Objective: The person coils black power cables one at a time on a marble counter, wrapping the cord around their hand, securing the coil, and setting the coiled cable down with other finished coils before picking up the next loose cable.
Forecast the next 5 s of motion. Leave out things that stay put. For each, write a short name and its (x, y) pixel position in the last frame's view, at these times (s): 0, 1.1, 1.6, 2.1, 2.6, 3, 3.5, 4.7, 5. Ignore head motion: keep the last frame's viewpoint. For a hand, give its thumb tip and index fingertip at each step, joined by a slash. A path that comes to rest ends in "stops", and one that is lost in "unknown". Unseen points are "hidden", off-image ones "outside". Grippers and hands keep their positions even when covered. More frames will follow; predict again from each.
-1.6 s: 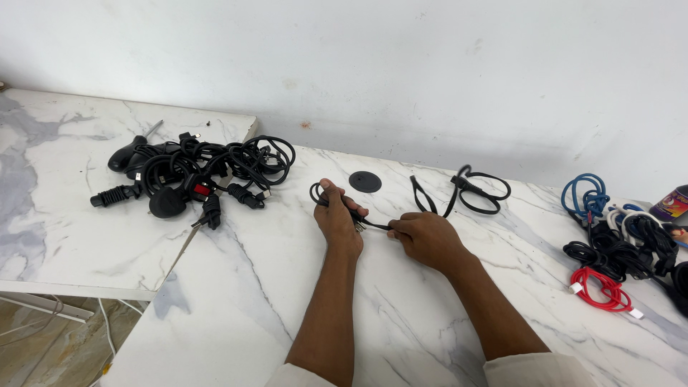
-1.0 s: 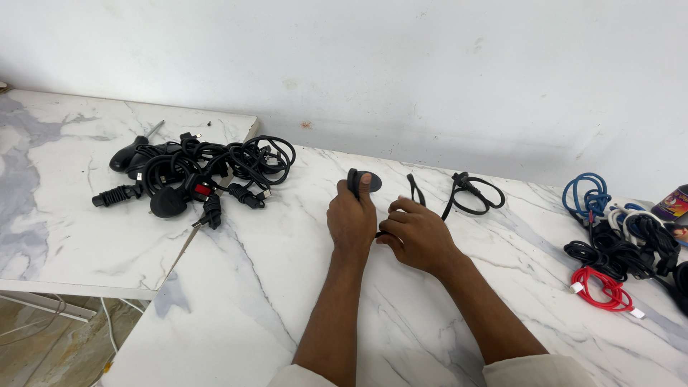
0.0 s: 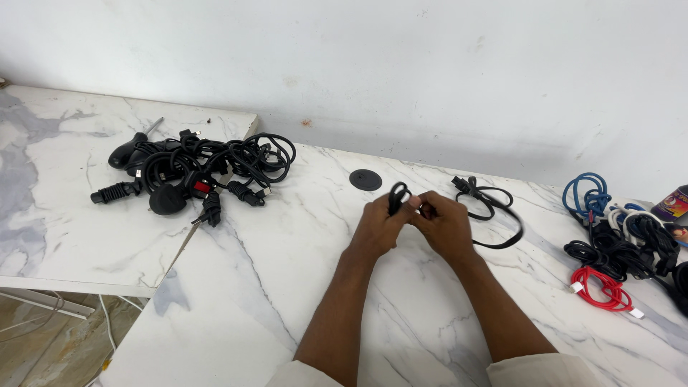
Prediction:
black power cable: (404, 200) (388, 194) (385, 199) (391, 200) (404, 206) (399, 205) (380, 216) (350, 216) (346, 196)
left hand: (418, 198)/(404, 218) (405, 188)/(397, 208) (398, 183)/(396, 203) (418, 197)/(405, 212) (429, 210)/(415, 223) (411, 195)/(410, 218) (361, 179)/(383, 197) (322, 171)/(335, 188) (358, 172)/(352, 179)
right hand: (408, 212)/(418, 209) (418, 208)/(409, 218) (399, 222)/(392, 231) (408, 205)/(407, 190) (420, 198)/(417, 191) (417, 198)/(407, 202) (389, 230)/(384, 209) (395, 252)/(387, 241) (386, 241)/(383, 236)

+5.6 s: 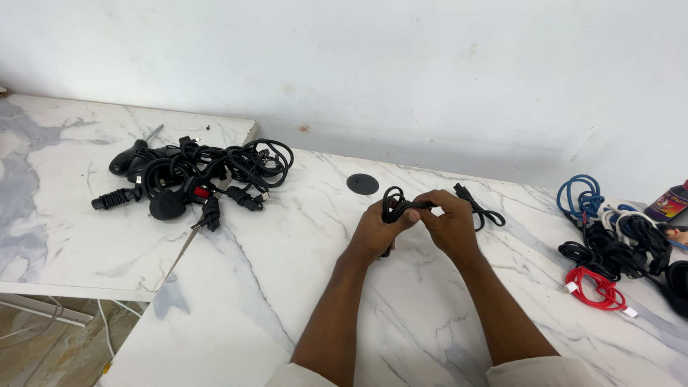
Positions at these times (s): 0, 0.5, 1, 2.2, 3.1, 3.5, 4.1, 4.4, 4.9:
black power cable: (396, 210) (402, 217) (398, 213) (361, 218) (347, 219) (351, 221) (392, 213) (400, 214) (405, 220)
left hand: (417, 208)/(404, 218) (427, 230)/(412, 237) (418, 215)/(402, 233) (346, 182)/(356, 196) (330, 182)/(335, 199) (338, 181)/(340, 198) (414, 223)/(387, 210) (396, 229)/(383, 212) (393, 234)/(386, 219)
right hand: (413, 208)/(417, 202) (415, 222)/(418, 205) (428, 218)/(424, 210) (396, 231)/(408, 237) (395, 218)/(394, 228) (427, 229)/(431, 224) (427, 215)/(430, 220) (456, 190)/(446, 199) (442, 200)/(435, 212)

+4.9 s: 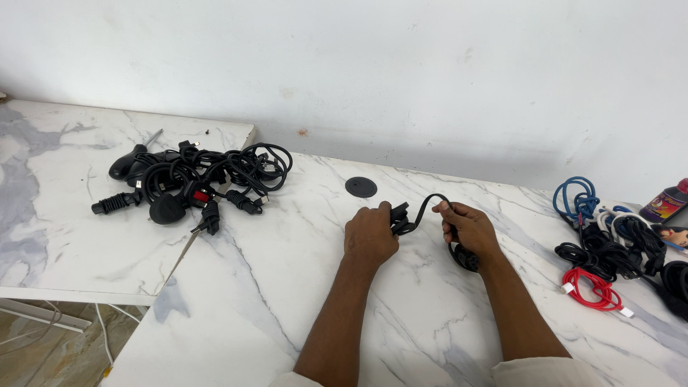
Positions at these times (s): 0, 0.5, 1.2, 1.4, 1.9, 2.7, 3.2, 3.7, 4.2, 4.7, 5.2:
black power cable: (404, 223) (415, 233) (408, 221) (401, 217) (383, 210) (386, 213) (393, 218) (399, 218) (396, 224) (401, 230) (411, 233)
left hand: (392, 236)/(385, 221) (392, 238)/(399, 232) (394, 240)/(392, 223) (388, 234)/(384, 216) (373, 223)/(363, 211) (373, 229)/(369, 217) (382, 233)/(380, 225) (412, 235)/(402, 230) (410, 231)/(405, 222) (409, 249)/(404, 242) (423, 249)/(421, 249)
right hand: (440, 202)/(434, 215) (429, 207)/(423, 220) (445, 197)/(441, 214) (441, 204)/(447, 226) (541, 199)/(495, 211) (402, 243)/(425, 213) (431, 210)/(440, 191) (418, 218)/(412, 203) (419, 221)/(420, 216) (423, 211)/(423, 208) (438, 203)/(430, 208)

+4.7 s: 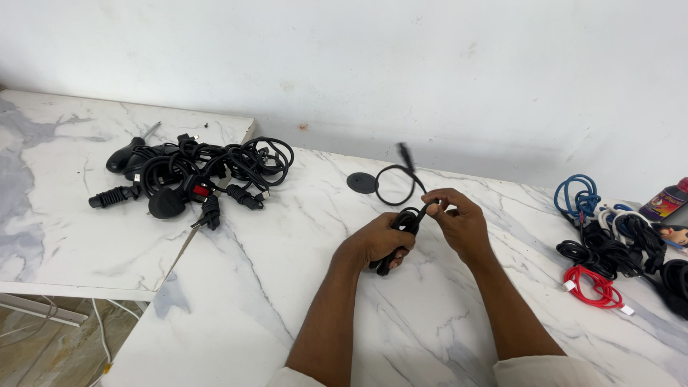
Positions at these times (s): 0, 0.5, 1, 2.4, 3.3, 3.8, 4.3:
black power cable: (404, 227) (414, 230) (422, 228) (417, 225) (422, 224) (421, 227) (436, 235)
left hand: (412, 246)/(407, 239) (427, 246)/(425, 246) (434, 239)/(438, 240) (430, 243)/(429, 237) (422, 240)/(413, 241) (427, 257)/(414, 245) (418, 257)/(420, 242)
right hand: (427, 207)/(426, 205) (442, 199)/(433, 205) (447, 185)/(419, 207) (434, 192)/(410, 203) (408, 201)/(422, 230) (422, 195)/(425, 223) (441, 212)/(430, 206)

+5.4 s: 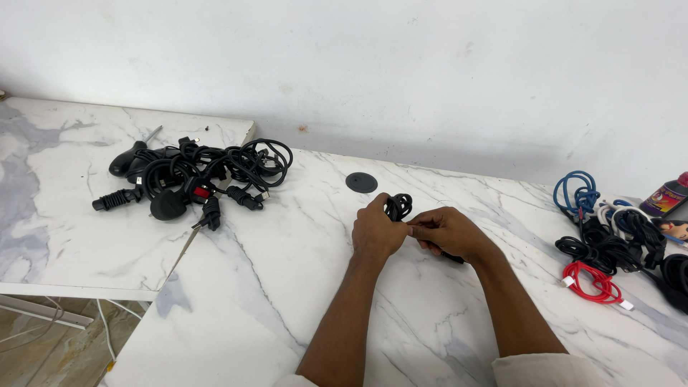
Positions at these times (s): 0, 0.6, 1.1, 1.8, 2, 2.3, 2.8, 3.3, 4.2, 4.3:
black power cable: (398, 210) (408, 218) (405, 218) (406, 211) (401, 209) (401, 209) (386, 206) (402, 217) (440, 239) (446, 248)
left hand: (409, 231)/(389, 204) (407, 233)/(396, 219) (404, 229)/(393, 216) (397, 229)/(392, 211) (393, 223)/(384, 208) (399, 228)/(389, 209) (388, 227)/(372, 208) (389, 233)/(384, 213) (425, 256)/(426, 241) (427, 266)/(432, 251)
right hand: (408, 229)/(405, 236) (412, 209)/(419, 244) (409, 208)/(399, 205) (402, 207)/(410, 229) (397, 203)/(409, 234) (404, 197)/(408, 230) (399, 239)/(405, 246) (443, 219)/(416, 220) (473, 196)/(446, 181) (458, 200)/(448, 172)

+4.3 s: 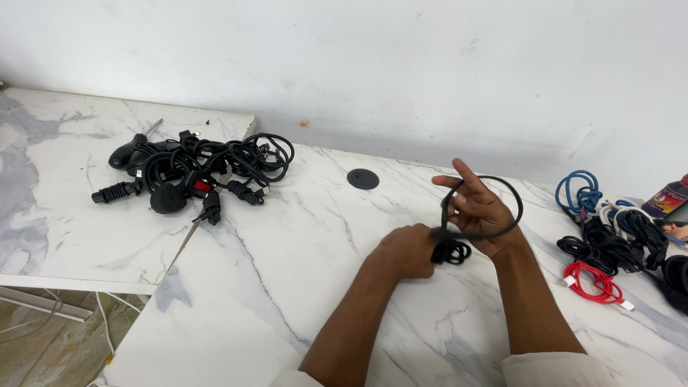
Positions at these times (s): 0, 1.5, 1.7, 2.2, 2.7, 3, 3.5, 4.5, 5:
black power cable: (448, 245) (406, 207) (407, 207) (405, 206) (402, 206) (384, 203) (396, 215) (433, 234) (418, 213)
left hand: (429, 263)/(433, 248) (424, 209)/(406, 217) (425, 210)/(406, 219) (411, 231)/(397, 207) (403, 223)/(385, 202) (385, 215)/(369, 199) (397, 231)/(376, 208) (425, 250)/(418, 221) (430, 226)/(410, 203)
right hand: (461, 197)/(452, 169) (415, 220)/(414, 218) (417, 218)/(410, 218) (411, 209)/(412, 227) (405, 213)/(412, 234) (408, 221)/(417, 218) (401, 230)/(399, 226) (436, 202)/(429, 211) (426, 222)/(416, 221)

